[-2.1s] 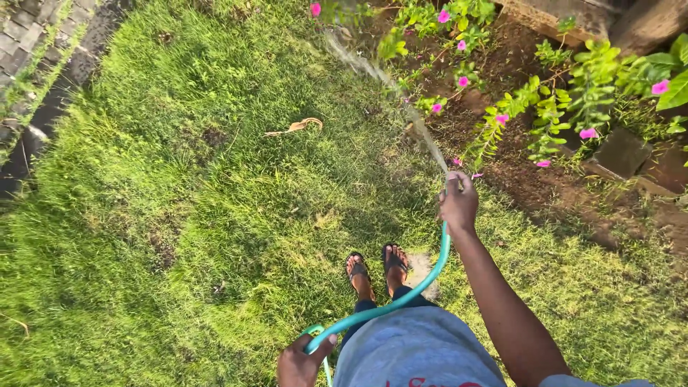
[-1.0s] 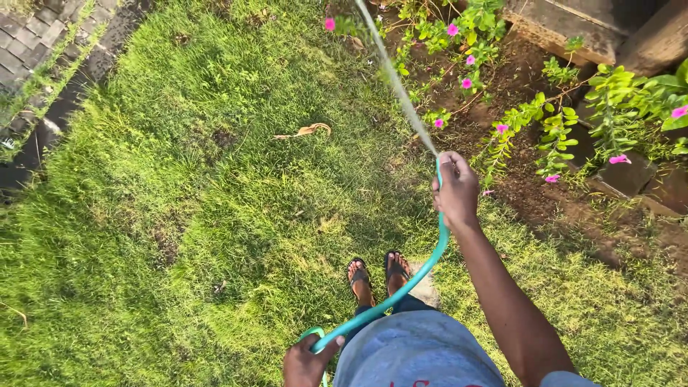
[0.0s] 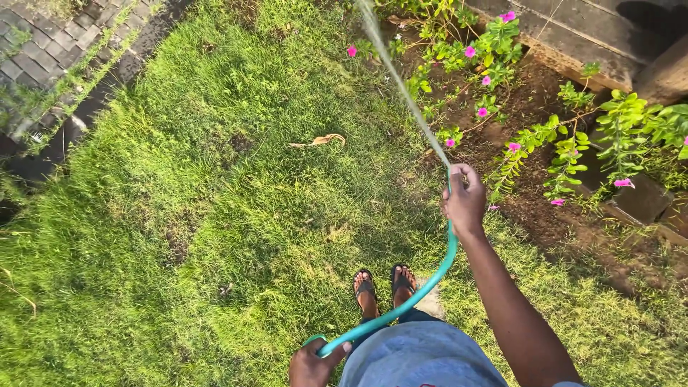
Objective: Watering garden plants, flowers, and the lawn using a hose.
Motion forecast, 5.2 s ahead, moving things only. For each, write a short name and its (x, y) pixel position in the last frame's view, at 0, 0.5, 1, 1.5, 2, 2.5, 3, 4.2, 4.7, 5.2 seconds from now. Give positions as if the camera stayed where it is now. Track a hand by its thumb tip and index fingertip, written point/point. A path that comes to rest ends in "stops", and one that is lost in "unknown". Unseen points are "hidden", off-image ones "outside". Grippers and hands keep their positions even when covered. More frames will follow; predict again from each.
turquoise garden hose: (417, 297) (421, 298) (434, 292) (440, 300) (441, 302) (442, 306) (448, 301) (430, 322) (428, 322) (427, 313)
left hand: (348, 347)/(328, 361) (348, 344)/(328, 359) (346, 341)/(330, 356) (350, 339)/(332, 352) (351, 340)/(335, 354) (351, 340)/(337, 351) (347, 337)/(333, 351) (352, 343)/(338, 352) (356, 345)/(337, 358) (362, 350)/(342, 362)
right hand: (452, 169)/(448, 169) (466, 177)/(461, 177) (513, 187)/(509, 187) (530, 197)/(526, 196) (530, 197)/(524, 196) (536, 212)/(531, 211) (549, 221)/(544, 216) (471, 214)/(471, 210) (445, 210)/(442, 206) (448, 191)/(443, 191)

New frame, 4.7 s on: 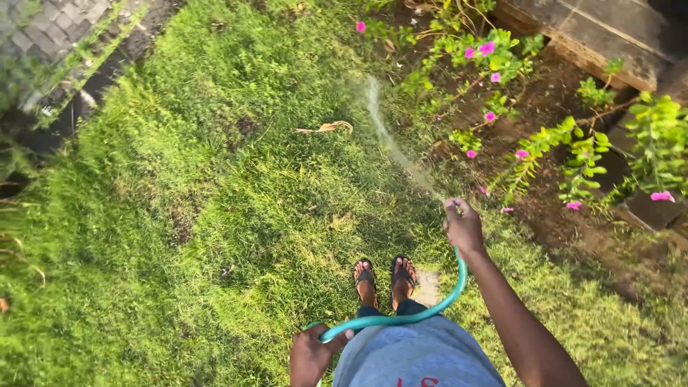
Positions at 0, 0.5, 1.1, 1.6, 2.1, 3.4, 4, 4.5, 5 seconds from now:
turquoise garden hose: (424, 315) (423, 306) (415, 303) (408, 300) (403, 297) (400, 311) (404, 314) (407, 312) (414, 307)
right hand: (449, 204)/(446, 199) (453, 184)/(448, 184) (421, 180)/(418, 178) (403, 174)/(398, 172) (395, 168)/(393, 166) (384, 190)/(383, 186) (389, 198)/(387, 197) (408, 187)/(405, 187) (433, 185)/(430, 184)

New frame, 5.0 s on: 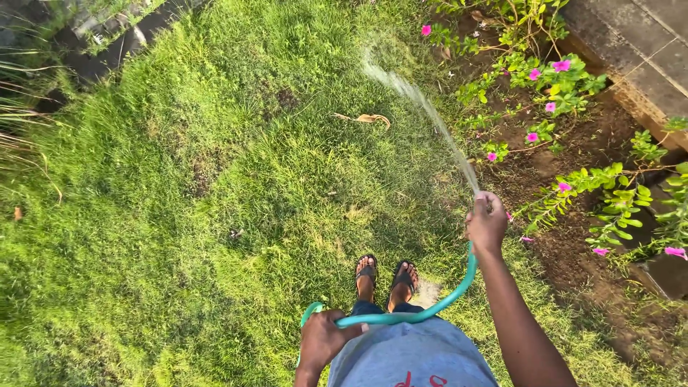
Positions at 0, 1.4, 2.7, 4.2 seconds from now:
turquoise garden hose: (432, 311) (435, 303) (386, 330) outside
left hand: (365, 331)/(348, 334) (364, 330)/(348, 331) (291, 367)/(286, 380) outside
right hand: (476, 197)/(472, 196) (486, 181)/(480, 181) (455, 222)/(449, 218) (342, 342)/(344, 335)

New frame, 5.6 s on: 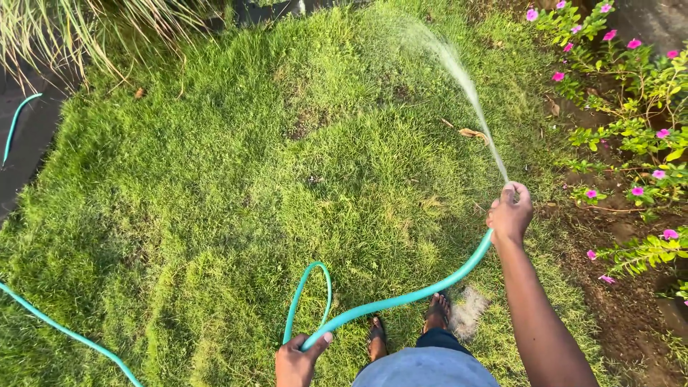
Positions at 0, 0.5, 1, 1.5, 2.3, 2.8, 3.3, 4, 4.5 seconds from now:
turquoise garden hose: (409, 298) (415, 301) (415, 302) (419, 300) (386, 313) (359, 324) (361, 342) (356, 374) (356, 385)
left hand: (328, 338)/(317, 355) (334, 339)/(325, 352) (338, 340)/(323, 357) (340, 338)/(325, 355) (313, 365)/outside outside outside outside outside
right hand: (508, 187)/(505, 185) (496, 182)/(492, 178) (487, 178)/(486, 173) (508, 178)/(507, 173) (439, 179)/(436, 180) (393, 179)/(390, 181) (378, 203)/(374, 202) (351, 240)/(349, 237) (343, 236)/(336, 236)

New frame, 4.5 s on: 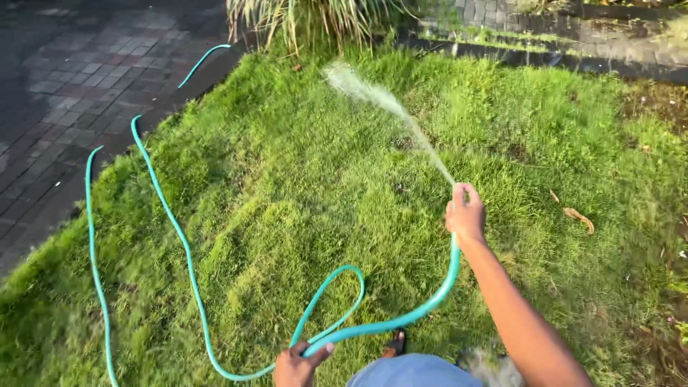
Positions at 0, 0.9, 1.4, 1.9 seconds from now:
turquoise garden hose: (402, 320) outside outside outside
left hand: (333, 349)/(320, 356) outside outside outside
right hand: (453, 193)/(444, 194) (522, 324)/(521, 323) (529, 384)/(527, 379) outside

